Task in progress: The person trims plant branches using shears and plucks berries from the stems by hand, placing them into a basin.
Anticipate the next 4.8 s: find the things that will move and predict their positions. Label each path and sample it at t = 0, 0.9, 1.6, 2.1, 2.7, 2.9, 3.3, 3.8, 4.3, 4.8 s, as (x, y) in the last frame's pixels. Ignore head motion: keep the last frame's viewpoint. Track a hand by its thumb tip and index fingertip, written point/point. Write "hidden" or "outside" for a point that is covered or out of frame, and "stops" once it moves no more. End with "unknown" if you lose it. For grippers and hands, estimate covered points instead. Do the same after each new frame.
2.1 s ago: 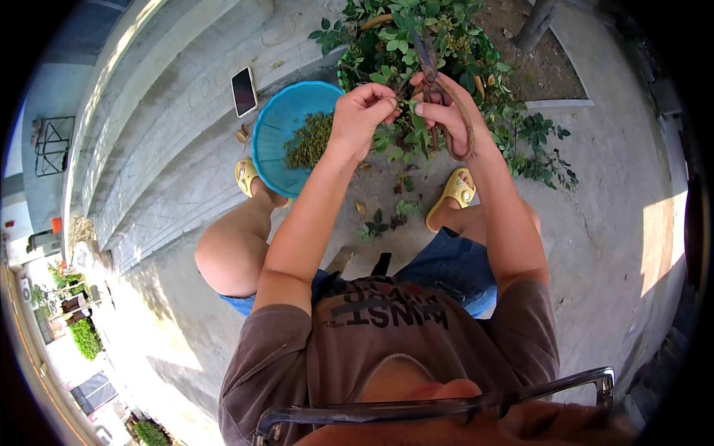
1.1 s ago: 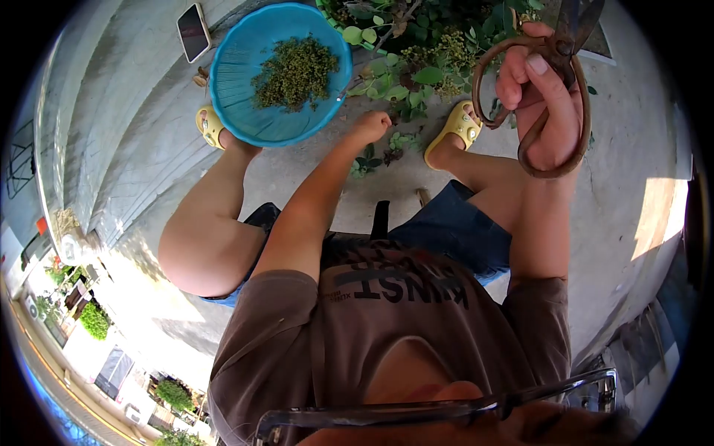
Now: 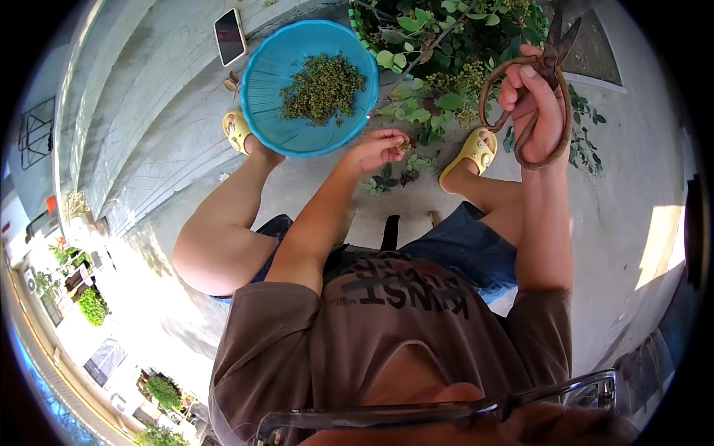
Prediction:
rusty loop-handled shears: (541, 80) (553, 52) (518, 41) (505, 30) (513, 21) (513, 19) (509, 20) (511, 22) (513, 19) (524, 22)
left hand: (399, 139)/(403, 139) outside outside outside outside outside outside outside outside outside
right hand: (529, 70)/(519, 48) (560, 36)/(531, 31) (529, 24)/(497, 26) (512, 17)/(484, 20) (522, 7)/(491, 6) (522, 6)/(491, 6) (517, 5)/(486, 7) (519, 6)/(490, 8) (521, 8)/(490, 12) (534, 10)/(494, 7)

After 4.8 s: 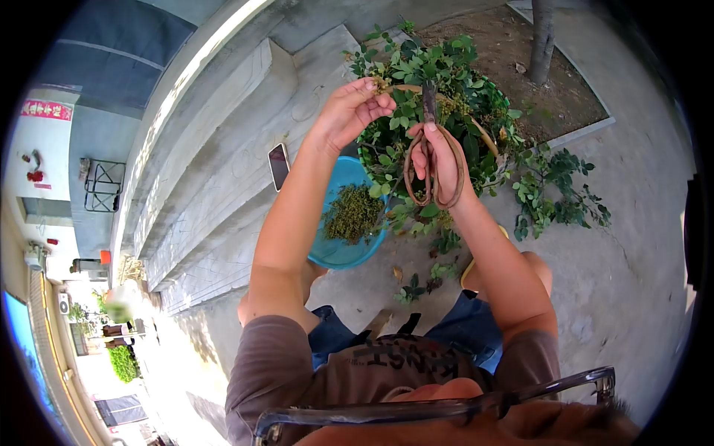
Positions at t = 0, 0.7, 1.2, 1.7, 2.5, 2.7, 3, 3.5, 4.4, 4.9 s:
rusty loop-handled shears: (431, 136) (468, 146) (444, 165) (445, 165) (424, 156) (423, 154) (422, 157) (425, 154) (423, 153) (459, 139)
green berry cluster: hidden hidden hidden hidden (427, 100) (427, 99) (424, 99) (430, 103) (426, 86) (412, 116)
left hand: (371, 83)/(376, 87) (360, 137)/(359, 133) (449, 111)/(459, 99) (436, 98)/(441, 90) (422, 94)/(427, 88) (421, 95)/(427, 88) (417, 95)/(424, 87) (421, 98)/(428, 90) (421, 80)/(425, 72) (406, 117)/(402, 108)
right hand: (430, 124)/(412, 135) (472, 130)/(454, 135) (447, 149)/(430, 160) (447, 149)/(430, 161) (431, 142)/(406, 148) (433, 141)/(408, 147) (425, 149)/(404, 156) (431, 141)/(409, 147) (428, 139)/(407, 150) (430, 139)/(448, 121)

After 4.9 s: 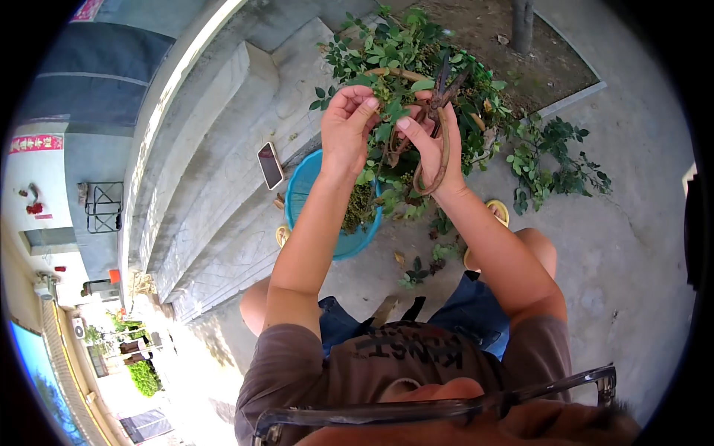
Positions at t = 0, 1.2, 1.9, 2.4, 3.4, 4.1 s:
rusty loop-handled shears: (432, 115) (411, 137) (411, 140) (425, 134) (422, 136) (425, 161)
green berry cluster: (382, 98) (375, 158) (374, 169) (379, 171) (357, 172) hidden
dark green leaf sprig: (398, 107) (385, 146) (380, 144) (404, 132) (403, 135) hidden
left hand: (375, 100)/(370, 91) (364, 162)/(365, 144) (374, 165)/(367, 158) (382, 169)/(375, 158) (356, 173)/(355, 164) (357, 138)/(355, 136)
right hand: (400, 119)/(418, 97) (390, 160)/(388, 128) (385, 165)/(394, 126) (395, 147)/(403, 118) (399, 153)/(404, 128) (412, 145)/(407, 160)

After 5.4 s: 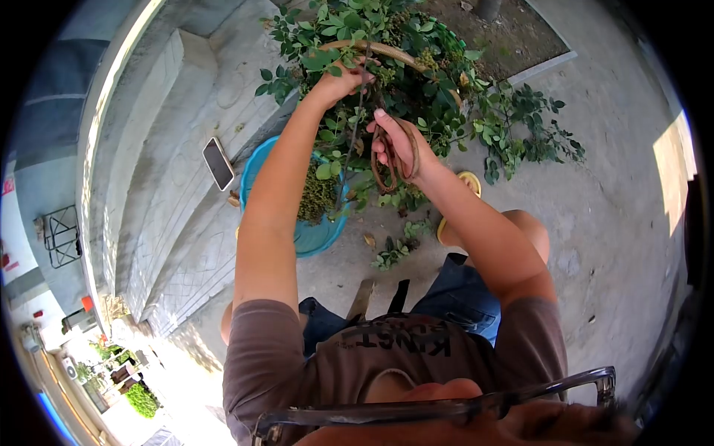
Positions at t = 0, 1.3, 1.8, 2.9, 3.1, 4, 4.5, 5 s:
rusty loop-handled shears: (386, 132) (394, 125) (444, 111) (491, 121) (454, 159) (411, 209) (417, 200) (417, 185)
green berry cluster: hidden hidden hidden (398, 142) (394, 191) (371, 224) (372, 215) (376, 220)
sprig of pointed green leaves: hidden hidden hidden (418, 132) (404, 183) (383, 264) (397, 249) (407, 242)
left hand: (372, 77)/(372, 74) (363, 79)/(358, 72) (294, 81)/(296, 71) (386, 147)/(375, 140) (378, 202)/(369, 195) (353, 235)/(344, 220) (360, 224)/(354, 219) (362, 224)/(356, 220)
right hand: (379, 110)/(372, 132) (391, 105)/(378, 125) (439, 94)/(423, 98) (465, 121)/(470, 92) (425, 170)/(430, 132) (387, 239)/(382, 194) (394, 226)/(391, 182) (398, 213)/(393, 172)

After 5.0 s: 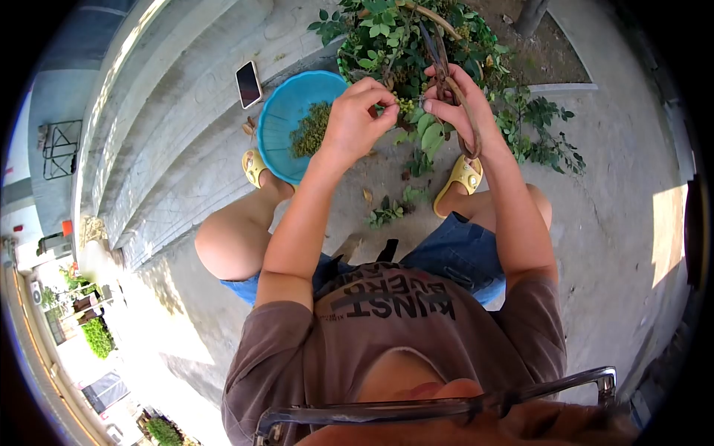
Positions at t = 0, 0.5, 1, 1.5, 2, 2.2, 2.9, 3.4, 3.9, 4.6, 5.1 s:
rusty loop-handled shears: (445, 87) (441, 87) (449, 85) (441, 88) (430, 115) (436, 102) (417, 109) (462, 76) (453, 129) (436, 81) (416, 82)
green berry cluster: (406, 107) (406, 116) (376, 113) (390, 119) (369, 110) (371, 106) (387, 115) hidden hidden hidden hidden
sprig of pointed green leaves: (428, 132) (432, 133) (437, 123) (432, 130) (423, 168) (437, 205) hidden hidden hidden hidden hidden
left hand: (393, 108)/(389, 103) (394, 121)/(393, 120) (373, 110)/(382, 98) (393, 103)/(397, 106) (370, 92)/(374, 95) (369, 93)/(375, 95) (383, 96)/(388, 97) (308, 111)/(308, 107) (367, 140)/(366, 136) (355, 137)/(360, 144) (365, 153)/(368, 155)
right hand: (425, 104)/(428, 75) (424, 106)/(424, 78) (431, 100)/(433, 74) (423, 108)/(424, 83) (420, 142)/(411, 110) (412, 121)/(411, 88) (395, 115)/(404, 84) (442, 72)/(447, 68) (436, 123)/(447, 130) (414, 68)/(430, 77) (399, 80)/(416, 66)

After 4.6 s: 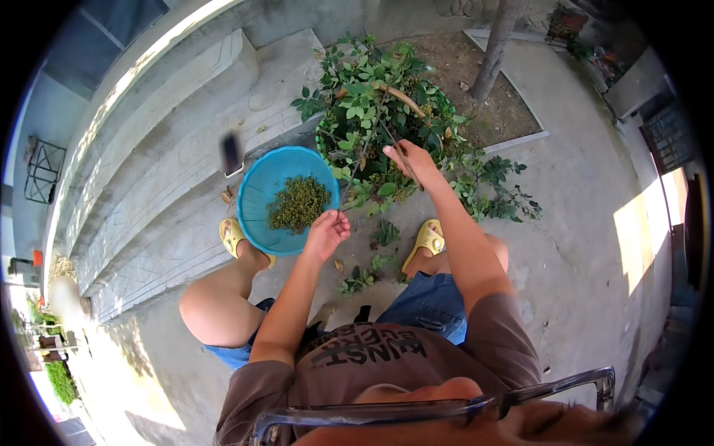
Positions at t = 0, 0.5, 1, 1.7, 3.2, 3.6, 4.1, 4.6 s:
rusty loop-handled shears: (403, 157) (387, 160) (421, 141) (442, 152) (371, 199) (365, 198) (366, 198) (369, 190)
long forked leafy branch: (366, 147) (363, 136) (357, 116) (372, 155) (367, 149) stops
left hand: (333, 210)/(338, 216) (341, 224)/(344, 227) (306, 186)/(311, 192) (404, 188)/(398, 194) (330, 169)/(333, 169) (328, 176)/(331, 176) (333, 178)/(334, 178) (323, 169)/(326, 169)
right hand: (385, 147)/(398, 153) (374, 158)/(387, 145) (403, 133)/(414, 124) (425, 144)/(429, 140) (366, 186)/(364, 206) (362, 190)/(360, 210) (354, 195)/(360, 210) (360, 186)/(363, 201)

